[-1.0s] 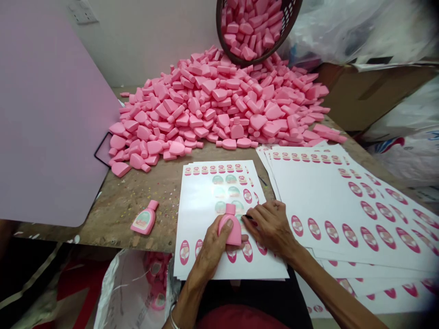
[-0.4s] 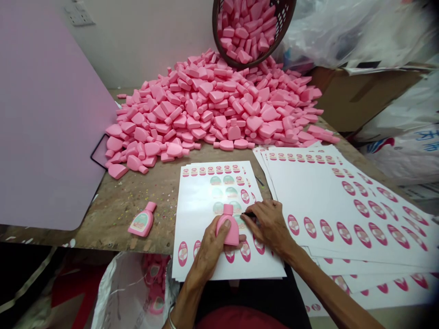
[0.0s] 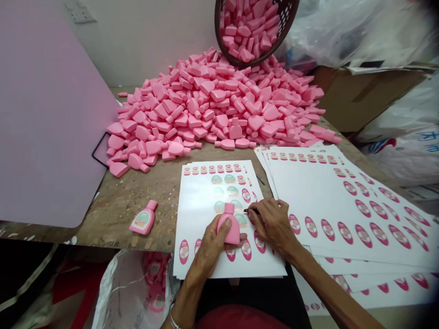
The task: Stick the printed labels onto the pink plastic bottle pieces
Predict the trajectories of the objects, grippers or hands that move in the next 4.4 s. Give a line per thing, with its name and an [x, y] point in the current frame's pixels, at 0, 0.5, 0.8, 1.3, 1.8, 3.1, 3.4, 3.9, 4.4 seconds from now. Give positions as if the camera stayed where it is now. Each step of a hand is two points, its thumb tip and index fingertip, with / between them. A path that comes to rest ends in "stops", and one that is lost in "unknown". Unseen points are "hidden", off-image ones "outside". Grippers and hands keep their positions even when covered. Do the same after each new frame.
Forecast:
small black tweezers: [250, 211] [249, 212] [252, 212] [252, 223] [255, 223] [254, 224] [254, 225] [252, 217] [257, 222]
right hand: [251, 211]/[250, 212] [244, 213]/[247, 213] [251, 210]/[252, 212] [254, 222]/[252, 224] [255, 223]/[255, 225] [252, 224]/[254, 224] [250, 225]/[254, 226] [248, 220]/[253, 221] [256, 220]/[256, 223]

